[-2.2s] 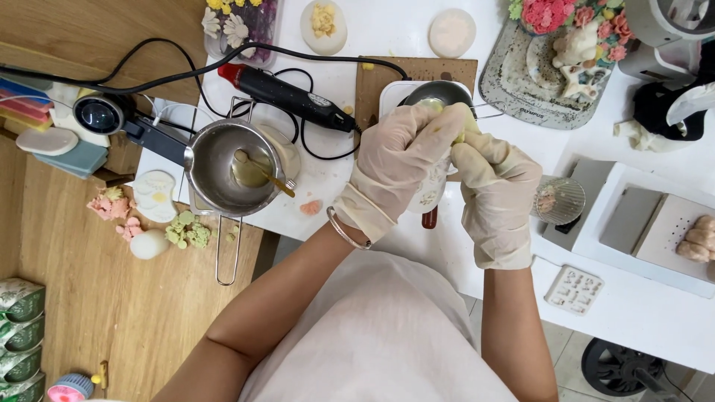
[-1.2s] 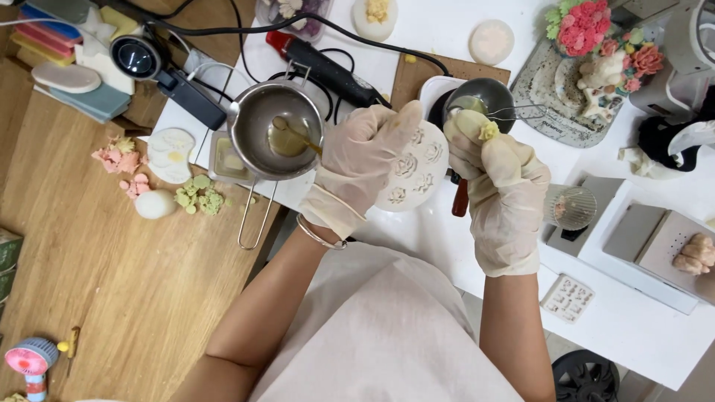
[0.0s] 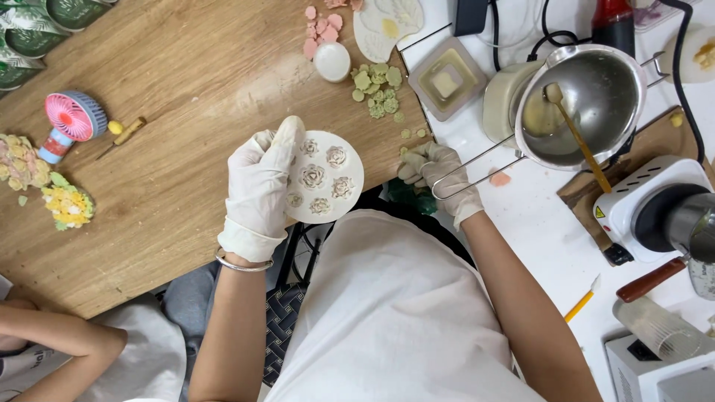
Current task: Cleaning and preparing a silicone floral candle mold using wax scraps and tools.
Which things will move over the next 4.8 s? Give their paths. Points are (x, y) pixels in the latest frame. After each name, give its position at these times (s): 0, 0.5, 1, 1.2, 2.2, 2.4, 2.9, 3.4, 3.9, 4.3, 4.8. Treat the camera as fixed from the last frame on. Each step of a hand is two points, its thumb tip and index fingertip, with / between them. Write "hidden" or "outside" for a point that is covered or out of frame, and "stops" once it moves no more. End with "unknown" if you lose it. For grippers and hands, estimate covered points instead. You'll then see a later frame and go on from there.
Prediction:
round white silicone flower mold: (318, 176) (355, 166) (530, 180) (645, 239) outside outside outside outside outside outside outside
yellow sculpting tool with white tips: (579, 305) (579, 305) (579, 305) (579, 305) (613, 321) outside outside outside outside outside outside
left hand: (292, 125)/(297, 147) (329, 118)/(334, 137) (496, 128)/(505, 133) (591, 199)/(599, 189) outside outside outside outside outside outside outside
right hand: (406, 155)/(407, 162) (420, 157)/(430, 156) (583, 247)/(562, 239) (699, 309)/(681, 277) (617, 317)/(628, 322) outside outside outside outside outside outside

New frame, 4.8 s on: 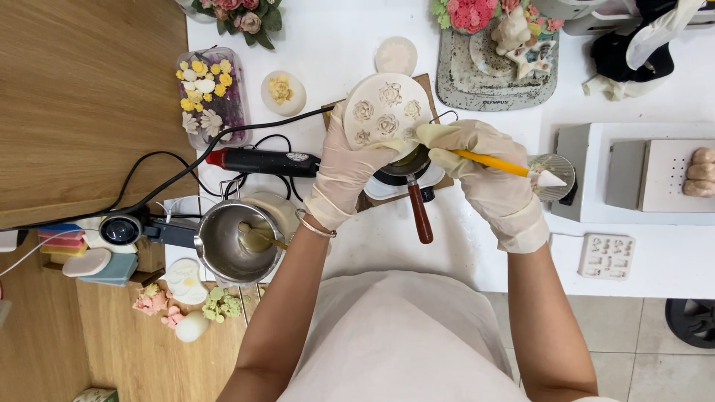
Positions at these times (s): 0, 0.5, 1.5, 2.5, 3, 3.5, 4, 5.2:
round white silicone flower mold: (387, 116) (394, 117) (387, 115) (387, 117) (391, 119) (395, 129) (385, 116) (388, 122)
yellow sculpting tool with white tips: (486, 161) (477, 158) (491, 155) (494, 156) (493, 155) (518, 148) (523, 149) (533, 129)
left hand: (399, 149)/(370, 96) (402, 150)/(385, 105) (401, 147)/(372, 100) (404, 147)/(379, 98) (405, 152)/(381, 105) (399, 162)/(393, 113) (406, 149)/(371, 103) (410, 150)/(374, 104)
right hand: (430, 159)/(435, 151) (428, 157)/(448, 161) (437, 141)/(446, 130) (440, 143)/(448, 131) (438, 145)/(447, 131) (459, 159)/(461, 155) (448, 148)/(455, 138) (469, 122)/(478, 118)

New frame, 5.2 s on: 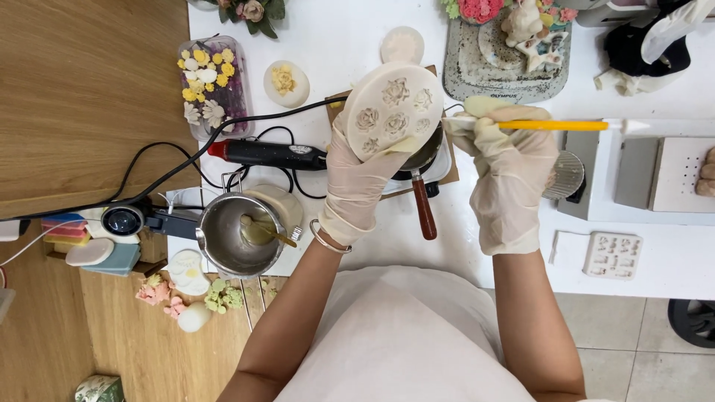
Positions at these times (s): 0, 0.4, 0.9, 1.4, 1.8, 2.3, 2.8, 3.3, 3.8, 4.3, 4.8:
round white silicone flower mold: (393, 115) (394, 113) (404, 117) (402, 115) (400, 105) (410, 112) (406, 120) (380, 102) (392, 104) (395, 111) (397, 114)
yellow sculpting tool with white tips: (544, 125) (534, 147) (501, 145) (540, 127) (497, 201) (485, 194) (444, 232) (504, 169) (485, 190) (476, 201) (470, 204)
left hand: (415, 144)/(379, 96) (404, 144)/(375, 105) (416, 148)/(394, 100) (379, 127)/(386, 100) (398, 131)/(382, 98) (407, 147)/(388, 111) (407, 159)/(390, 131) (379, 142)/(353, 114) (396, 140)/(370, 109) (400, 143)/(381, 118) (400, 148)/(382, 124)
right hand: (478, 117)/(487, 113) (473, 131)/(482, 118) (450, 133)/(449, 120) (456, 135)/(475, 130) (438, 172)/(453, 173) (430, 163)/(441, 163) (422, 172)/(434, 172) (442, 145)/(451, 142) (427, 155)/(443, 152) (428, 156)/(441, 160) (428, 156)/(438, 157)

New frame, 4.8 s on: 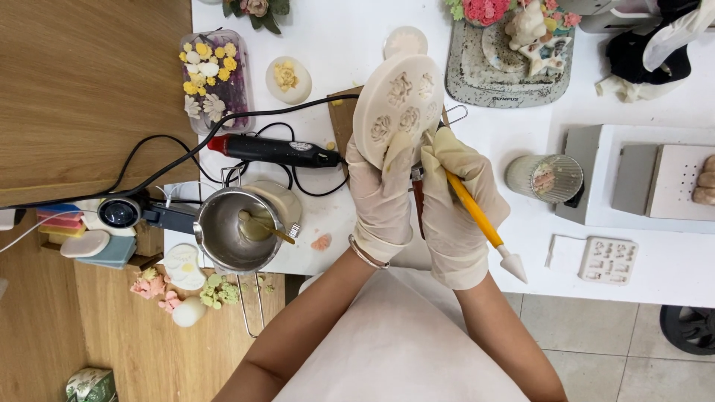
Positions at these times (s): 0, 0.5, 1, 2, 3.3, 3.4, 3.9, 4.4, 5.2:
round white silicone flower mold: (400, 113) (386, 102) (396, 95) (407, 109) (394, 103) (403, 108) (390, 107) (374, 107) (398, 98)
yellow sculpting tool with white tips: (470, 204) (527, 180) (526, 193) (492, 209) (509, 198) (485, 203) (473, 214) (489, 165) (489, 165)
left hand: (402, 147)/(384, 122) (390, 137)/(358, 98) (397, 130)/(371, 102) (405, 143)/(386, 116) (395, 135)/(372, 109) (402, 139)/(378, 105) (390, 137)/(369, 107) (376, 136)/(349, 111) (392, 119)/(378, 89)
right hand: (429, 155)/(440, 157) (454, 152)/(469, 161) (453, 155)/(473, 158) (442, 161)/(457, 160) (449, 154)/(473, 157) (430, 162)/(451, 164) (431, 158)/(448, 167) (437, 136)/(452, 143) (425, 144)/(450, 143)

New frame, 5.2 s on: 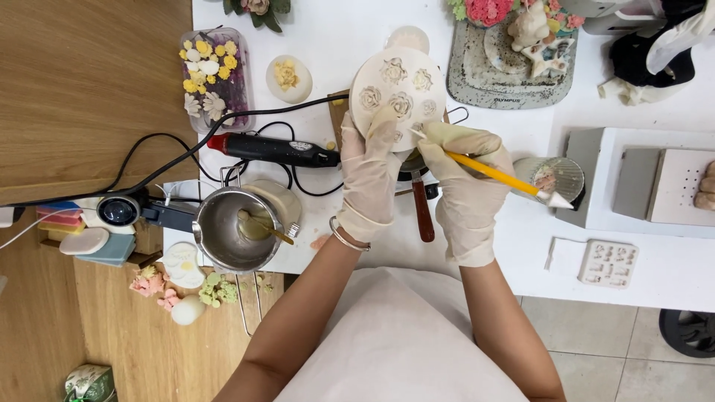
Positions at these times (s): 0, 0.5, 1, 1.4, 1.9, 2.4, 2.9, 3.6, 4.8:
round white silicone flower mold: (398, 100) (398, 113) (397, 105) (420, 106) (421, 111) (424, 113) (426, 115) (421, 118) (397, 108)
yellow sculpting tool with white tips: (488, 170) (476, 190) (465, 214) (505, 217) (496, 220) (483, 229) (498, 216) (472, 219) (527, 193)
left hand: (391, 122)/(378, 91) (402, 143)/(383, 118) (387, 127)/(370, 100) (398, 130)/(393, 93) (395, 132)/(394, 100) (409, 140)/(401, 105) (410, 145)/(398, 109) (431, 150)/(421, 120) (397, 144)/(372, 114)
right hand: (425, 147)/(450, 147) (443, 141)/(457, 155) (419, 173)/(426, 180) (441, 169)/(463, 170) (439, 168)/(461, 178) (435, 163)/(455, 182) (437, 161)/(463, 178) (427, 159)/(444, 167) (467, 151)/(489, 159)

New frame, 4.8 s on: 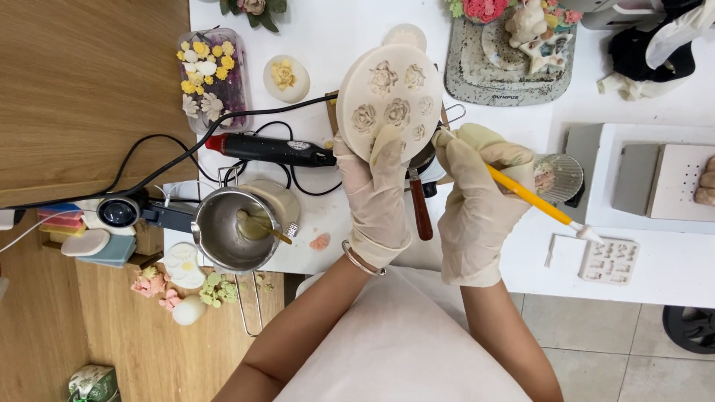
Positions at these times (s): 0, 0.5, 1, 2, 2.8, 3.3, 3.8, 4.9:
round white silicone flower mold: (390, 106) (387, 109) (403, 109) (423, 121) (418, 112) (419, 110) (397, 105) (417, 115)
yellow sculpting tool with white tips: (521, 191) (514, 183) (534, 200) (525, 199) (553, 206) (468, 226) (479, 194) (475, 220)
left hand: (391, 143)/(365, 113) (389, 150)/(356, 115) (389, 144)/(367, 106) (370, 126)/(390, 117) (400, 152)/(378, 110) (419, 148)/(400, 116) (396, 141)/(368, 111) (417, 152)/(401, 109)
right hand: (461, 148)/(483, 157) (455, 141)/(479, 147) (450, 168)/(482, 171) (443, 166)/(468, 163) (468, 158)/(505, 173) (430, 153)/(443, 158) (424, 151)/(448, 158) (428, 155)/(448, 170)

